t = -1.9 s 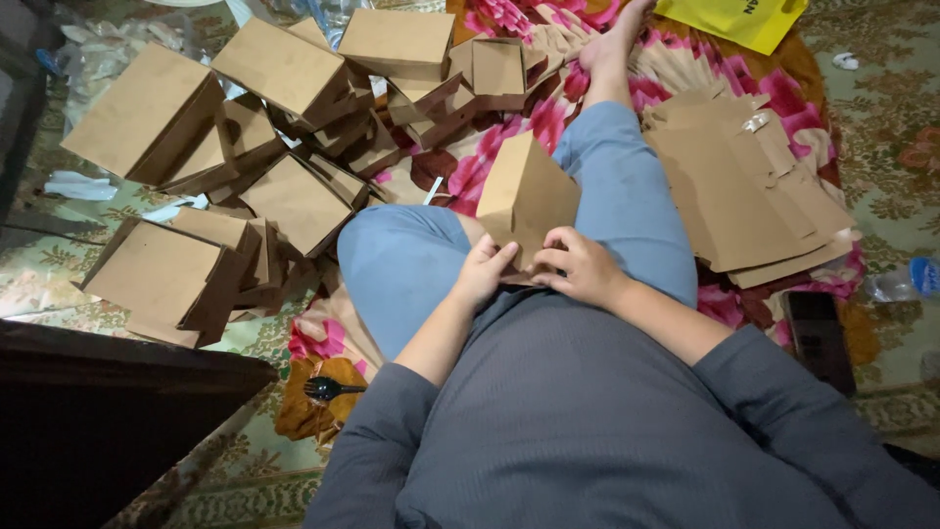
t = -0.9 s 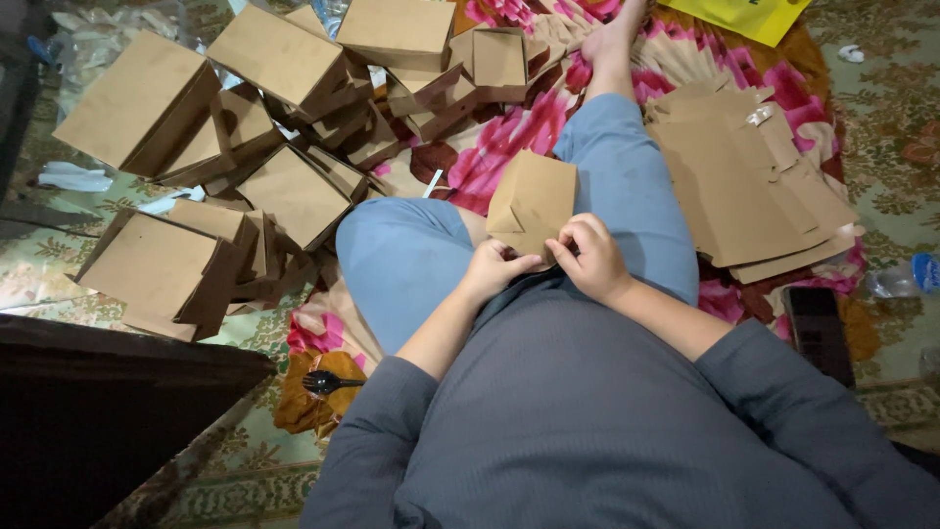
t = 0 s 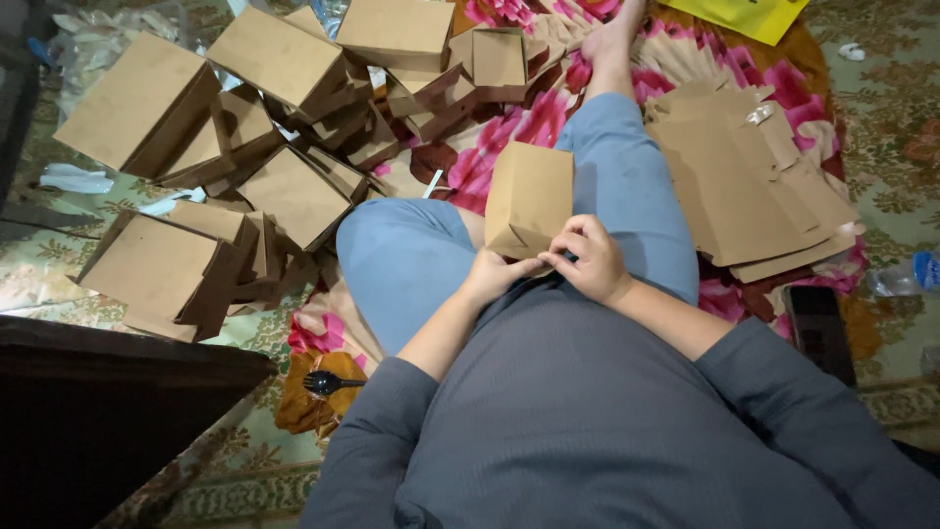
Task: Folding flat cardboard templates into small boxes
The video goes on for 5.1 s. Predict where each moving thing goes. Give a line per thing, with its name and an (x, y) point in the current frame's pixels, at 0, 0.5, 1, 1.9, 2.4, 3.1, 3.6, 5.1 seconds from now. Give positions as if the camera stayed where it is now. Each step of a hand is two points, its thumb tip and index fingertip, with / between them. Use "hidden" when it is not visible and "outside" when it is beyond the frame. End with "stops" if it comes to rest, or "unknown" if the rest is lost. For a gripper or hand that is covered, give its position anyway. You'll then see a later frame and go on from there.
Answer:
brown cardboard box: (529, 200) (529, 190) (515, 212) (528, 194) (514, 200) (516, 212) (514, 205) (510, 204)
left hand: (548, 258)/(538, 239) (546, 264)/(533, 239) (543, 272)/(547, 268) (502, 233)/(502, 219) (493, 223)/(496, 218) (537, 250)/(537, 245) (535, 245)/(533, 242) (541, 259)/(538, 256)
right hand: (543, 250)/(553, 249) (573, 221)/(582, 197) (571, 286)/(579, 189) (549, 264)/(583, 196) (568, 240)/(562, 193) (539, 264)/(544, 262) (545, 262)/(552, 260) (547, 250)/(558, 251)

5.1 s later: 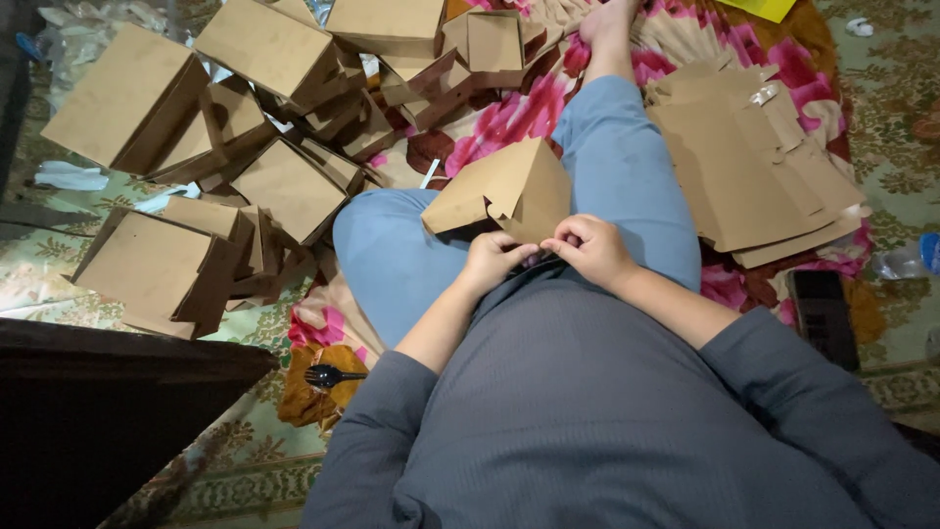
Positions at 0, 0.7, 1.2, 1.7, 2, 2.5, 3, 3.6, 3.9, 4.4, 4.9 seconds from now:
brown cardboard box: (507, 194) (509, 194) (502, 198) (508, 203) (508, 203) (508, 202) (505, 201) (506, 201) (504, 201) (520, 182) (534, 169)
left hand: (539, 249)/(536, 246) (539, 254)/(523, 250) (551, 259)/(536, 255) (535, 238)/(534, 226) (536, 240)/(537, 230) (535, 246)/(532, 240) (538, 248)/(535, 231) (533, 247)/(530, 241) (539, 254)/(545, 243) (538, 252)/(551, 229) (529, 247)/(519, 205)
right hand: (545, 240)/(556, 241) (548, 229)/(551, 223) (547, 226)/(548, 230) (553, 226)/(559, 228) (557, 227)/(564, 230) (556, 228)/(561, 230) (549, 234)/(554, 236) (558, 219)/(574, 197) (530, 257)/(544, 193) (551, 234)/(553, 190) (565, 215)/(571, 189)

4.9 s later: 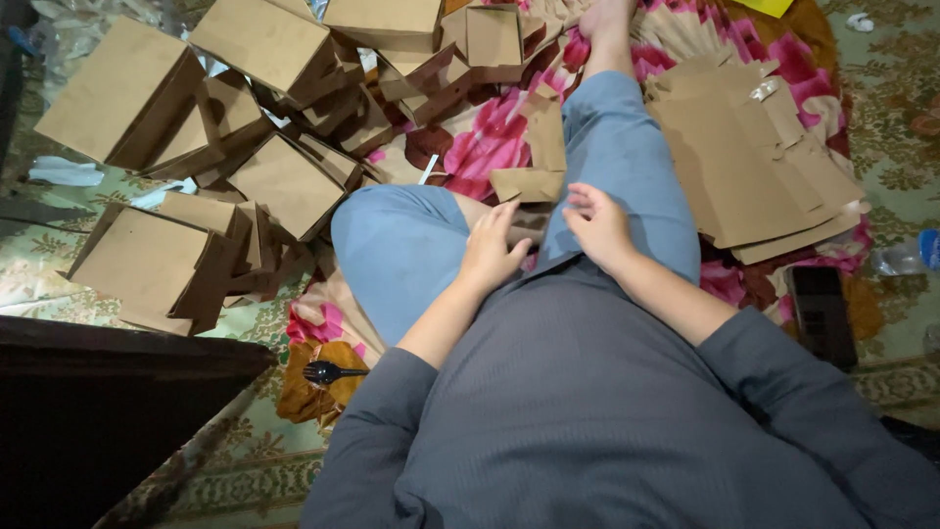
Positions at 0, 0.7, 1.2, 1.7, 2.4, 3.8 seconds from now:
brown cardboard box: (535, 165) (530, 178) (544, 144) (523, 215) (543, 216) (503, 174)
left hand: (530, 242)/(519, 200) (511, 225)/(502, 200) (446, 204)/(442, 191) (464, 191)/(473, 186) (501, 217)/(496, 203) (427, 206)/(434, 190)
right hand: (566, 211)/(571, 185) (533, 226)/(523, 184) (598, 187)/(587, 185) (588, 196)/(599, 228) (579, 175)/(572, 184) (628, 172)/(590, 164)

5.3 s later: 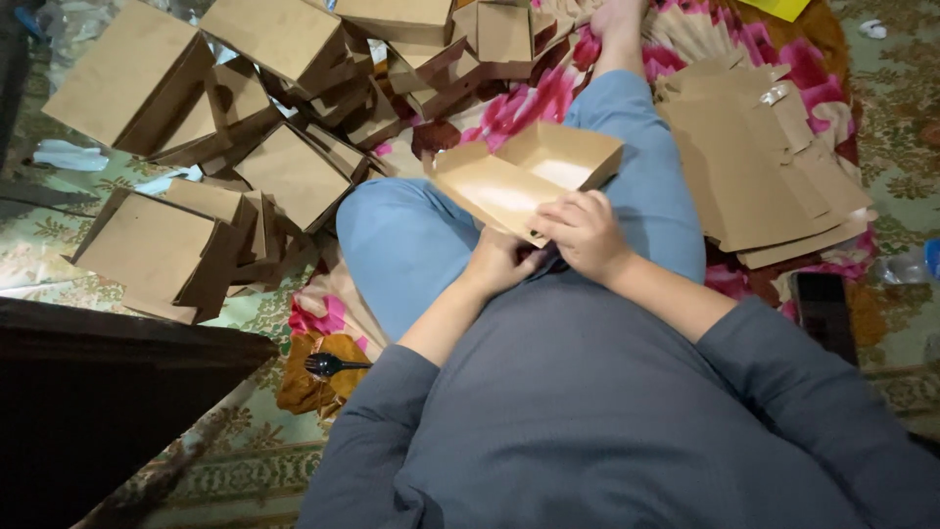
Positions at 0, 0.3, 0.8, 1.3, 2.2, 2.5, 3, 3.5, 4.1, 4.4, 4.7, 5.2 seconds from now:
brown cardboard box: (524, 178) (555, 160) (552, 160) (546, 177) (504, 178) (521, 184) (513, 183) stops
left hand: (545, 257)/(534, 252) (534, 240)/(523, 231) (541, 234)/(539, 231) (534, 230)/(530, 229) (563, 225)/(561, 218) (554, 231)/(551, 224) (553, 229)/(548, 221) (549, 227)/(547, 220) (548, 231)/(548, 226) (550, 229)/(552, 225) (551, 231)/(551, 229) (553, 236)/(552, 231)
right hand: (544, 227)/(530, 223) (585, 201)/(566, 204) (567, 217)/(553, 210) (566, 227)/(560, 203) (565, 226)/(554, 224) (563, 223)/(561, 220) (558, 225)/(557, 219) (559, 227)/(558, 228) stops

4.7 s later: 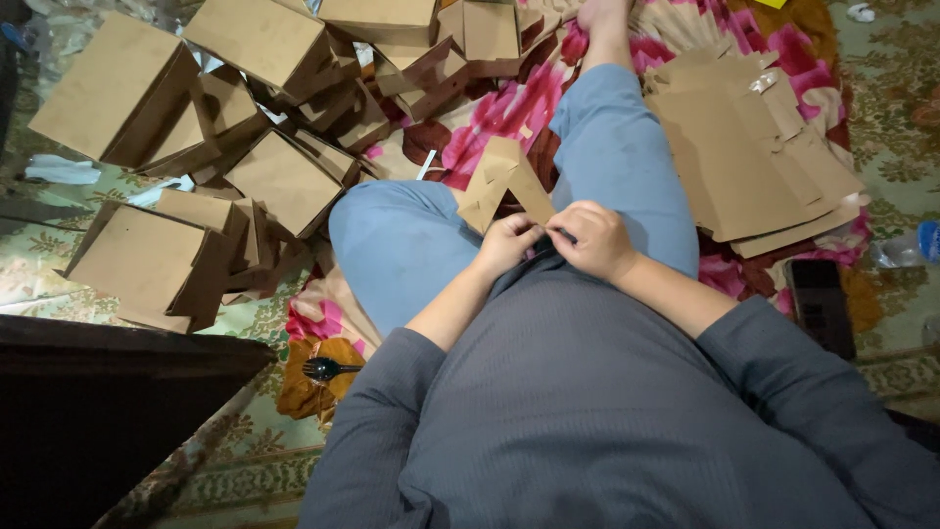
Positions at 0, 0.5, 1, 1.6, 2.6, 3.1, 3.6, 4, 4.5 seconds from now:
brown cardboard box: (502, 181) (502, 182) (501, 183) (497, 184) (490, 191) (479, 235) (484, 232) (491, 223) (494, 207)
left hand: (544, 228)/(545, 225) (546, 233)/(546, 227) (544, 229)/(547, 224) (542, 224)/(546, 218) (544, 217)/(552, 210) (566, 252)/(577, 251) (555, 251)/(562, 236) (550, 230)/(548, 208) (471, 211)/(474, 177)
right hand: (550, 228)/(549, 225) (551, 227)/(548, 224) (548, 229)/(547, 228) (543, 234)/(543, 208) (547, 228)/(549, 215) (576, 268)/(583, 248) (572, 259)/(570, 251) (562, 254)/(585, 226) (564, 231)/(593, 181)

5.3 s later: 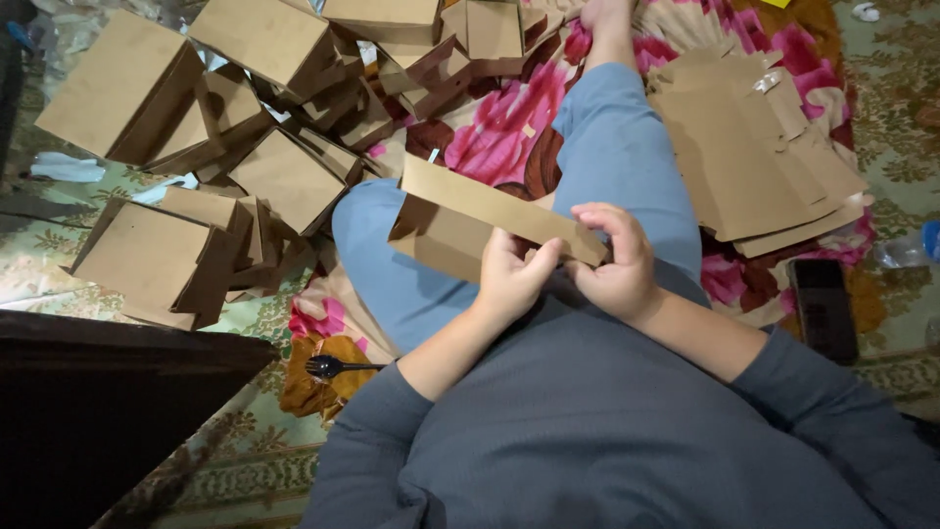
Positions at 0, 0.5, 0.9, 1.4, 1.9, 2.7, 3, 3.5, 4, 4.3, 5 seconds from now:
brown cardboard box: (485, 222) (499, 191) (508, 181) (519, 181) (528, 181) (487, 212) (489, 207) (487, 209) (491, 205) (514, 189) (495, 209)
left hand: (555, 244)/(538, 220) (565, 250)/(546, 222) (569, 241)/(552, 241) (554, 235)/(546, 231) (551, 233)/(543, 235) (570, 255)/(555, 252) (570, 254)/(557, 252) (556, 246)/(559, 246) (553, 242)/(567, 233) (546, 240)/(563, 236) (551, 242)/(565, 241)
right hand: (560, 249)/(584, 221) (574, 241)/(573, 238) (568, 247)/(574, 245) (572, 241)/(587, 236) (569, 246)/(582, 247) (577, 237)/(590, 240) (578, 242)/(590, 243) (571, 240)/(584, 242) (561, 252)/(578, 248) (551, 265)/(581, 250) (552, 265)/(588, 244)

